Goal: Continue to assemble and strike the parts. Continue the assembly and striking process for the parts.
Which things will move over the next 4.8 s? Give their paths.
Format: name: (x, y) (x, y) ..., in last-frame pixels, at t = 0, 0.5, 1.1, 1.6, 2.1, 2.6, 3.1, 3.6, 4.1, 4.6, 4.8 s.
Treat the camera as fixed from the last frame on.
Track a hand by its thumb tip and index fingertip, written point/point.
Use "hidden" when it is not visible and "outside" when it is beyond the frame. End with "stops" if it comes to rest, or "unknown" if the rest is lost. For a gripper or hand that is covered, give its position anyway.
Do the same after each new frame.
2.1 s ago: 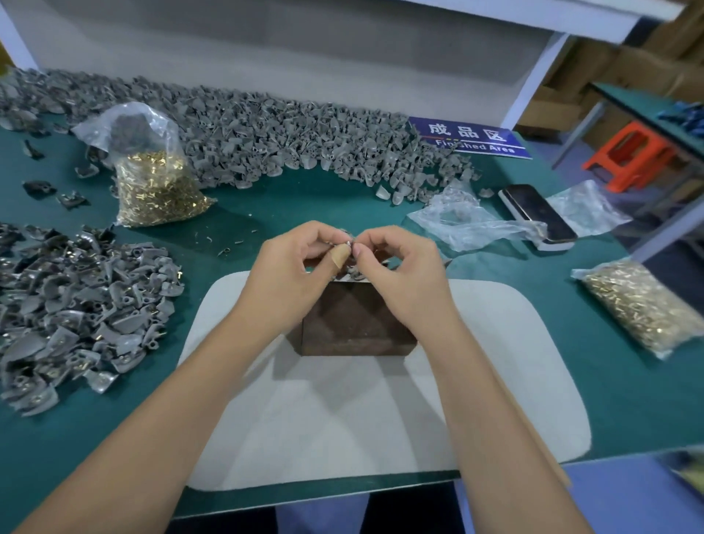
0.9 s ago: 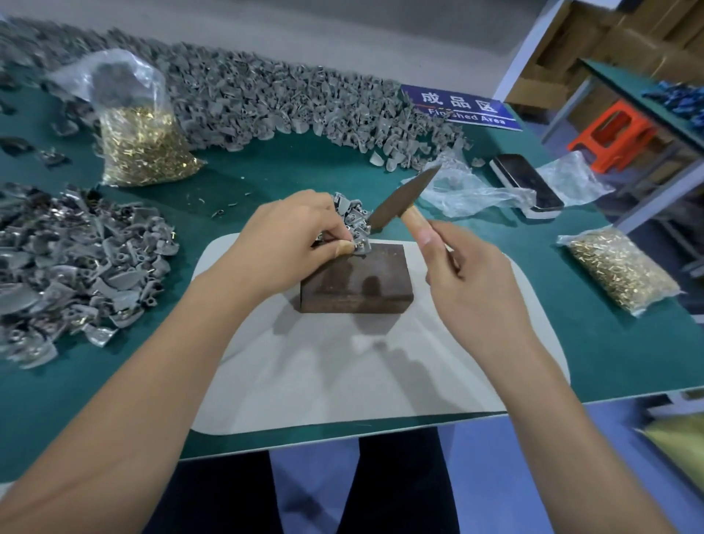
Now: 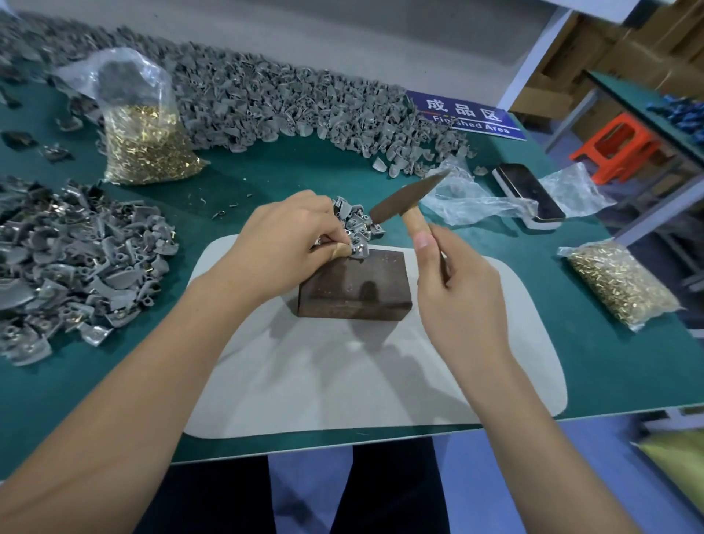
hammer with wooden handle: (415, 220) (400, 233) (410, 219) (436, 268) (411, 252) (461, 310) stops
small grey plastic part: (359, 250) (357, 249) (356, 251) (361, 254) (366, 255) (218, 242) hidden hidden hidden hidden hidden
left hand: (349, 245)/(348, 243) (345, 244)/(346, 242) (345, 249)/(341, 249) (350, 254)/(344, 254) (356, 253)/(354, 248) (211, 249)/(207, 243) outside (223, 244)/(228, 244) (258, 244)/(265, 243) (262, 242)/(268, 239) (263, 239)/(265, 245)
right hand: (424, 235)/(413, 258) (417, 238)/(413, 261) (418, 230)/(414, 253) (445, 277)/(426, 256) (404, 265)/(407, 257) (239, 244)/(225, 237) (65, 222)/(63, 224) (298, 213)/(293, 219) (323, 206)/(320, 218) (338, 194)/(330, 205) (338, 194)/(330, 204)

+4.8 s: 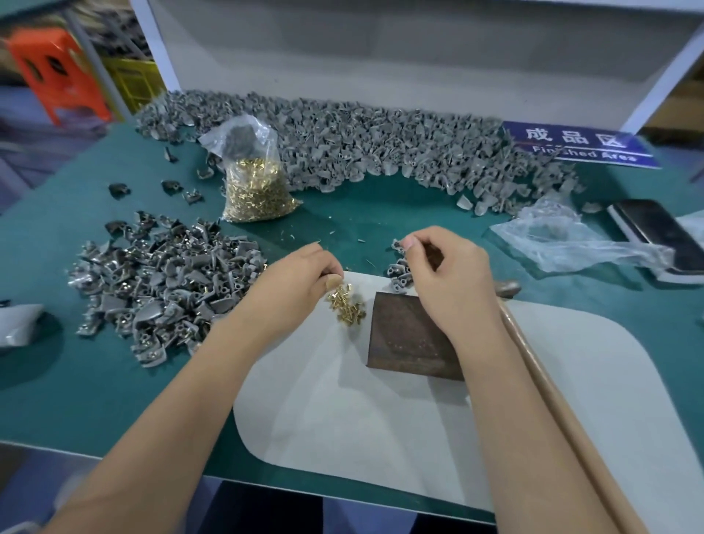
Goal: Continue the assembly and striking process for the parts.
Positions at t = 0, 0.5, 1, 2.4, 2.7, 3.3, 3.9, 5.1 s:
left hand: (338, 276)/(339, 281) (351, 267)/(358, 268) (388, 231)/(394, 234) (399, 236)/(396, 227) (391, 237)/(392, 233) (388, 246)/(392, 234) (394, 247)/(401, 239) (394, 248)/(400, 238)
right hand: (412, 237)/(404, 247) (403, 244)/(399, 256) (416, 237)/(412, 227) (432, 238)/(431, 235) (431, 237)/(429, 235) (410, 243)/(403, 239) stops

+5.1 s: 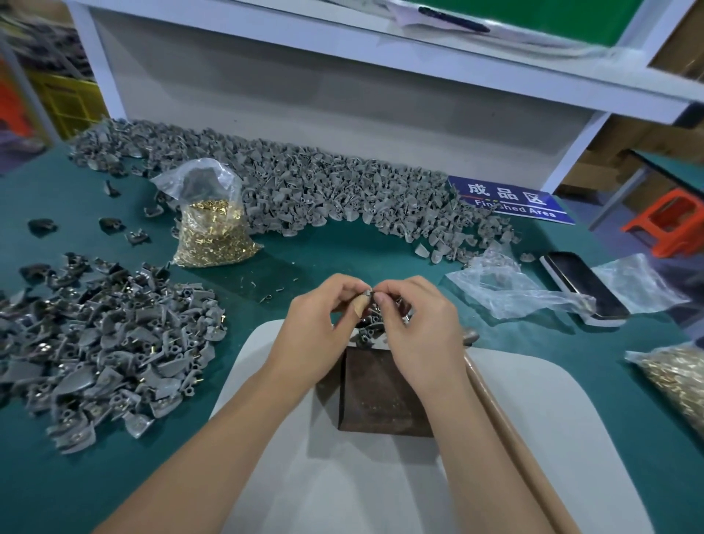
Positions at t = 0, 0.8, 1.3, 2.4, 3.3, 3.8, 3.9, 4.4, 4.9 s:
hammer with wooden handle: (506, 429) (506, 429) (506, 429) (506, 429) (514, 367) (467, 379) (478, 367) (468, 370) (459, 379)
small grey plastic part: (370, 294) (369, 299) (371, 293) (374, 294) (407, 363) (403, 358) stops
left hand: (363, 299)/(369, 290) (362, 301)/(365, 295) (365, 297)/(366, 290) (370, 299)/(373, 291) (395, 365)/(394, 359) (390, 360)/(390, 355) (391, 358)/(390, 355) (390, 357)/(384, 359) (389, 357)/(383, 358)
right hand: (382, 295)/(374, 292) (379, 297)/(371, 299) (379, 296)/(372, 293) (382, 297)/(379, 298) (514, 365)/(507, 378) (475, 370)/(456, 356) (487, 362)/(466, 344) (475, 363)/(458, 346) (475, 370)/(457, 362)

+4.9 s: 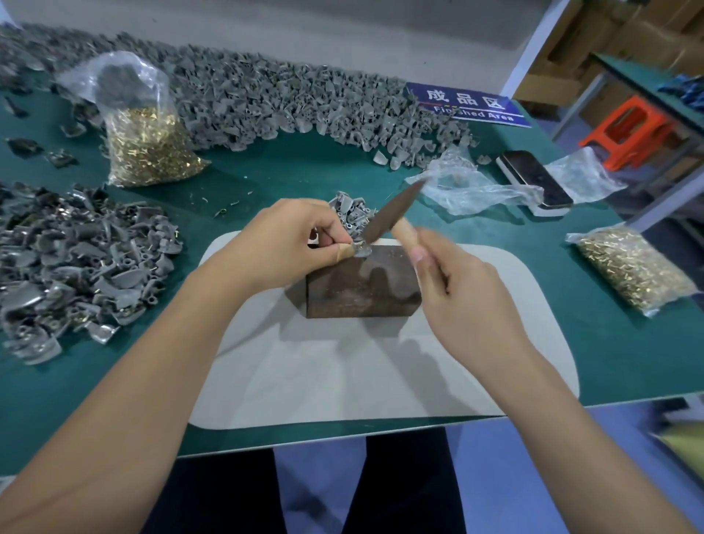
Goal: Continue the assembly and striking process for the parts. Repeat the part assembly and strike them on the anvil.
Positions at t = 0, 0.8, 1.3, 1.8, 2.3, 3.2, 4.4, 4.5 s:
hammer with wooden handle: (406, 233) (412, 219) (415, 215) (400, 228) (461, 261) (468, 306) stops
small grey plastic part: (361, 249) (360, 247) (359, 246) (357, 245) (357, 242) (142, 274) hidden hidden
left hand: (350, 250)/(344, 251) (346, 248)/(342, 249) (347, 247)/(342, 249) (346, 247)/(342, 250) (344, 244)/(343, 241) (132, 276)/(134, 271) (264, 260)/(275, 253) (264, 257)/(271, 245)
right hand: (428, 246)/(413, 244) (425, 234)/(412, 235) (428, 233)/(415, 239) (419, 232)/(412, 244) (479, 283)/(455, 244) (160, 267)/(154, 272) (317, 217)/(315, 222) (319, 220)/(318, 224)

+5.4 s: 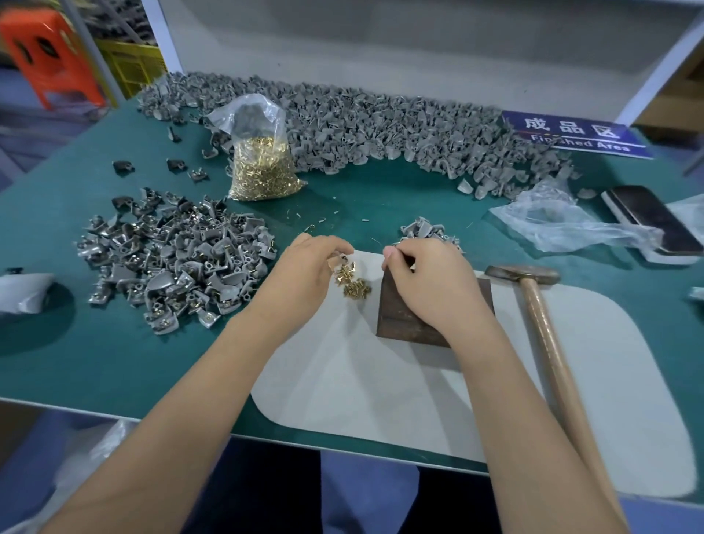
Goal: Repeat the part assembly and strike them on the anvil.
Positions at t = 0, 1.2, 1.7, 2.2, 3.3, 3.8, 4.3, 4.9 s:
small grey plastic part: hidden hidden hidden hidden (451, 248) (431, 215) (419, 227) (391, 260)
left hand: (330, 257)/(348, 250) (428, 187)/(439, 200) (461, 258)/(464, 231) (438, 251)/(457, 234) (446, 250)/(460, 250) (423, 215)/(426, 204) (411, 217)/(413, 223) (356, 280)/(360, 279)
right hand: (391, 243)/(397, 270) (459, 207)/(457, 202) (485, 213)/(483, 208) (484, 215)/(481, 212) (499, 213)/(496, 209) (450, 215)/(447, 214) (428, 223)/(426, 218) (395, 253)/(391, 255)

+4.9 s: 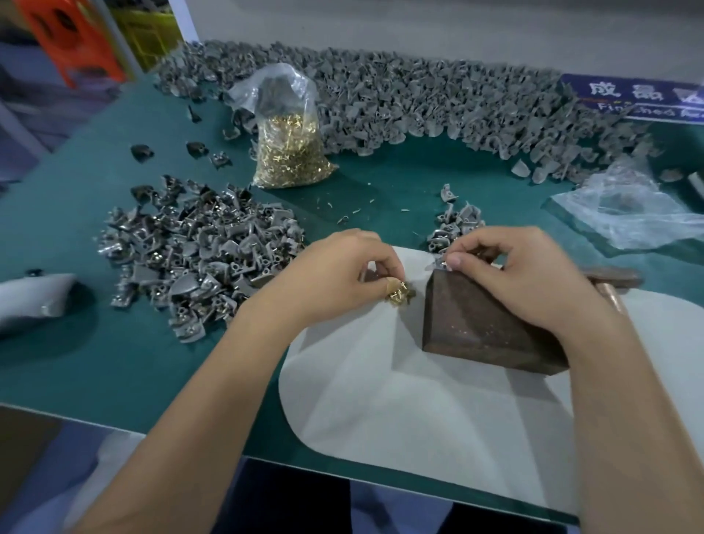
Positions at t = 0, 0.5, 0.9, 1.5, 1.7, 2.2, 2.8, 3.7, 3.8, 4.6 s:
small grey plastic part: (442, 262) (461, 254) (461, 257) (479, 228) (480, 228) (480, 228) (479, 224) (478, 224) (478, 219) (477, 227)
left hand: (400, 284)/(404, 283) (414, 263)/(449, 259) (422, 265)/(460, 264) (468, 235)/(473, 230) (473, 230)/(478, 221) (475, 229)/(487, 216) (476, 227)/(476, 217) (472, 230)/(475, 220) (470, 226)/(474, 215) (466, 230)/(470, 219)
right hand: (447, 255)/(442, 256) (465, 238)/(465, 248) (464, 245)/(460, 253) (492, 223)/(486, 225) (494, 224)/(489, 223) (489, 231)/(485, 231) (492, 225)/(487, 226) (489, 227)/(484, 225) (489, 227)/(482, 224) (487, 229)/(479, 231)

